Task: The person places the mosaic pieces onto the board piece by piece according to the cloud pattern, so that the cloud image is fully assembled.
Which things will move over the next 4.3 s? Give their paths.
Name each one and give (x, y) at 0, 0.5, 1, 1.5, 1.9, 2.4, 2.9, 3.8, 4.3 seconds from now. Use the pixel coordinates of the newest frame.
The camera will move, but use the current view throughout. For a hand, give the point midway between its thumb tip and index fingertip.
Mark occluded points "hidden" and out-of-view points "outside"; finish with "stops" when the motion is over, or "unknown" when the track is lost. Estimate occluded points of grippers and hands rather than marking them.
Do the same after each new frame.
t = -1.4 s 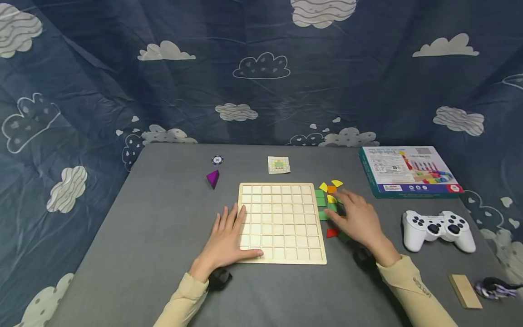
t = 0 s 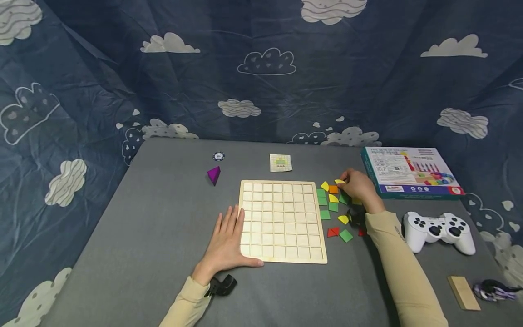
yellow quarter-circle tile: (340, 182) (341, 180) (296, 187) (272, 193) (268, 196) stops
right hand: (347, 183) (346, 180) (304, 187) (278, 193) (274, 195) (274, 195) (295, 192) (340, 188) (344, 189)

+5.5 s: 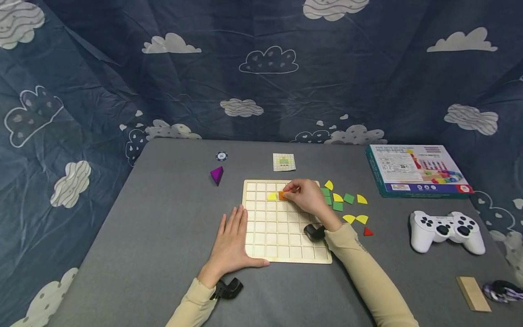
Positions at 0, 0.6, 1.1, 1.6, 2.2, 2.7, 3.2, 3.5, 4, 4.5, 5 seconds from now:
yellow quarter-circle tile: (337, 198) (337, 198) (337, 198) (337, 197) (337, 195) (338, 194) (338, 194) (325, 192) (294, 194) stops
right hand: (291, 192) (290, 194) (292, 194) (333, 188) (343, 196) (344, 195) (343, 195) (330, 192) (302, 191) (298, 193) (297, 193)

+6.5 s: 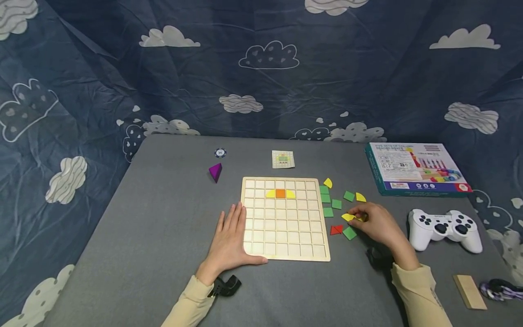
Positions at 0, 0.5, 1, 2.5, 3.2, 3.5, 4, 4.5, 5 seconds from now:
yellow quarter-circle tile: (347, 217) (347, 217) (320, 207) (260, 203) stops
right hand: (353, 218) (353, 217) (328, 207) (270, 200) (270, 200) (277, 201) (322, 197) (342, 203) (343, 204)

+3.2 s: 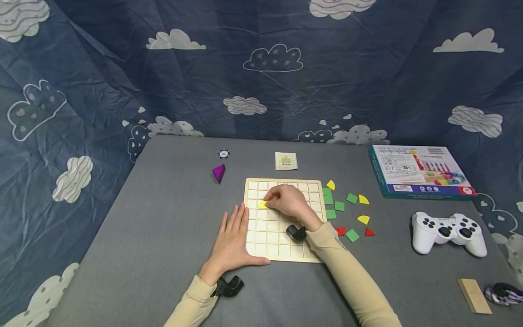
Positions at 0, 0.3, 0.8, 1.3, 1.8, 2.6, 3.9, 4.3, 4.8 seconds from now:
green square tile: (340, 206) (340, 206) (339, 206) (339, 205) (341, 206) (283, 202) (273, 205) stops
right hand: (273, 202) (280, 202) (325, 199) (345, 204) (346, 206) (291, 200) (284, 203) (301, 203) (335, 209)

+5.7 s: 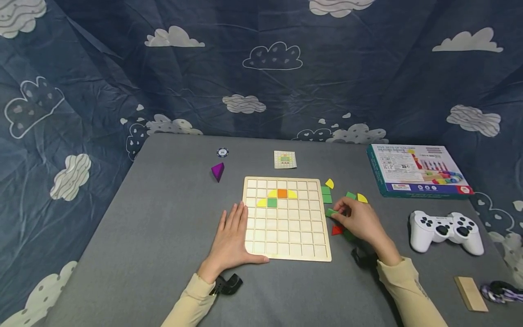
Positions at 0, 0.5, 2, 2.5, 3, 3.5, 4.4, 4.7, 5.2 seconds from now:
green square tile: (331, 213) (300, 205) (283, 204) stops
green square tile: (351, 195) (351, 195) (351, 195) (351, 195) (351, 195) (351, 196) (340, 199) (317, 201) (296, 201)
right hand: (339, 213) (309, 204) (292, 202) (312, 199) (350, 195) (357, 197) (346, 201) (325, 202) (306, 199)

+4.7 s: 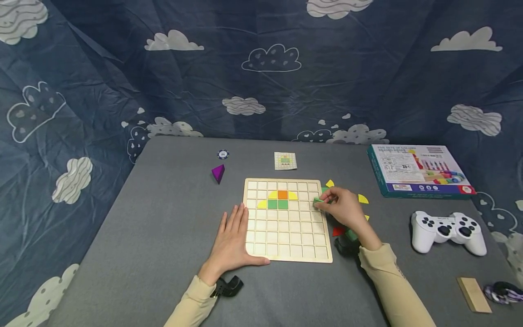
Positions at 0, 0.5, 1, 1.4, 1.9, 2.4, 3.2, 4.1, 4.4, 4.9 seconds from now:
green square tile: (317, 202) (297, 202) stops
yellow quarter-circle tile: (363, 199) (363, 199) (363, 199) (363, 199) (363, 199) (362, 199) (362, 198) (350, 199) (330, 198) (306, 203)
right hand: (326, 203) (307, 200) (302, 201) (303, 202) (305, 205) (337, 198) (368, 198) (357, 201) (338, 200) (316, 202)

